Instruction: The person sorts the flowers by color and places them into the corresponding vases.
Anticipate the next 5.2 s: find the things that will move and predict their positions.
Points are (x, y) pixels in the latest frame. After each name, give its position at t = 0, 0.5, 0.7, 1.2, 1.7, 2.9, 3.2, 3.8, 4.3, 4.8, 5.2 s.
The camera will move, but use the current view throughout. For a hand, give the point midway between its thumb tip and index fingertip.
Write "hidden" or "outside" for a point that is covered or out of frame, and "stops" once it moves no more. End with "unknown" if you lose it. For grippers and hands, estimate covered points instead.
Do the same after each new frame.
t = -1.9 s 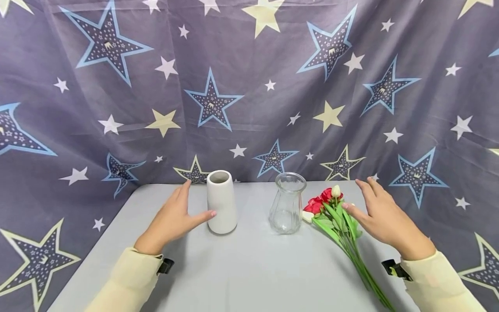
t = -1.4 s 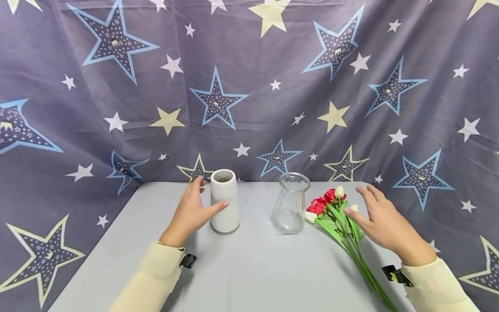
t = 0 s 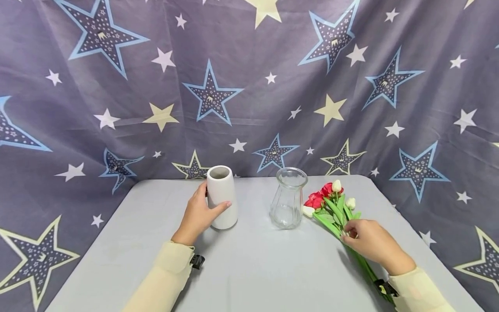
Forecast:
white tulip: (342, 213) (341, 213) (341, 213) (341, 213) (342, 213) (341, 198) (343, 191) (343, 180) (340, 172) (335, 167) (330, 164)
right hand: (335, 235) (338, 238) (339, 237) (338, 234) (339, 233) (338, 220) (338, 213) (335, 204) (332, 196) (327, 193) (323, 190)

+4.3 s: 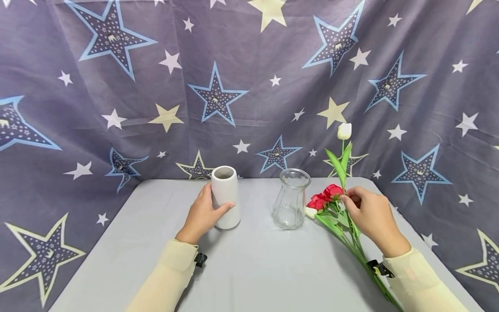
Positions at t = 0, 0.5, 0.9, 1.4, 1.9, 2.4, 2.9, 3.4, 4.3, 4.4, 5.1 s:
white tulip: (343, 172) (338, 168) (334, 164) (332, 160) (327, 152) (317, 148) (304, 144) (299, 139) (292, 130) (292, 129) (281, 123)
right hand: (335, 197) (330, 194) (326, 190) (321, 184) (315, 177) (303, 173) (290, 169) (282, 166) (271, 157) (270, 156) (257, 150)

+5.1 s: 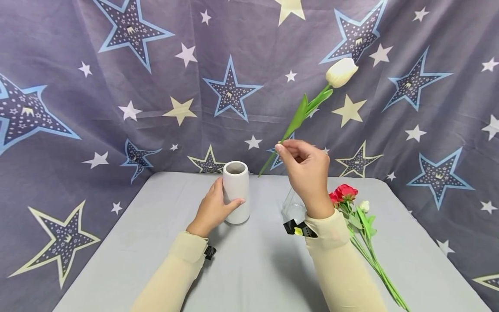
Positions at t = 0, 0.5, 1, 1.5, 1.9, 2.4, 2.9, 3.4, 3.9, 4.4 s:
white tulip: (298, 120) (296, 125) (289, 131) (277, 139) (271, 145) (263, 150) (260, 152) (256, 151) (252, 150) (248, 152)
right hand: (272, 146) (266, 147) (260, 151) (253, 156) (247, 160) (241, 165) (239, 167) stops

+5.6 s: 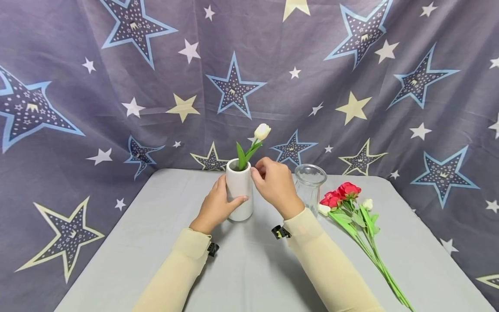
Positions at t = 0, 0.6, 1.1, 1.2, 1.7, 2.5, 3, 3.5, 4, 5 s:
right hand: (248, 168) (255, 172) (262, 177) (264, 178) (270, 185) (288, 203) (298, 205) (314, 216) (326, 221) (338, 225)

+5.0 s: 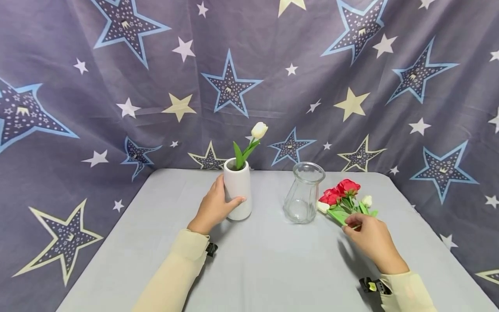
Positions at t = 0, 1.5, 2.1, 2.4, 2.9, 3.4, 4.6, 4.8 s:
white tulip: (342, 219) (342, 219) (342, 219) (342, 219) (342, 219) (347, 222) (350, 216) (351, 215)
right hand: (337, 223) (347, 231) (358, 243) (361, 248) (361, 249) (358, 244) (363, 238) (364, 235)

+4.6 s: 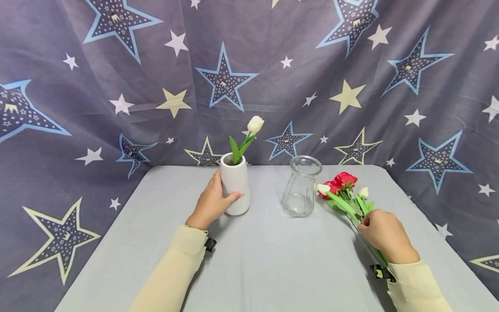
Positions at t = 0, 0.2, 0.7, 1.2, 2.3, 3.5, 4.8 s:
white tulip: (346, 207) (347, 205) (353, 198) (355, 186) (357, 167) (357, 151) (326, 138)
right hand: (360, 230) (361, 228) (361, 222) (358, 208) (351, 186) (343, 167) (313, 154)

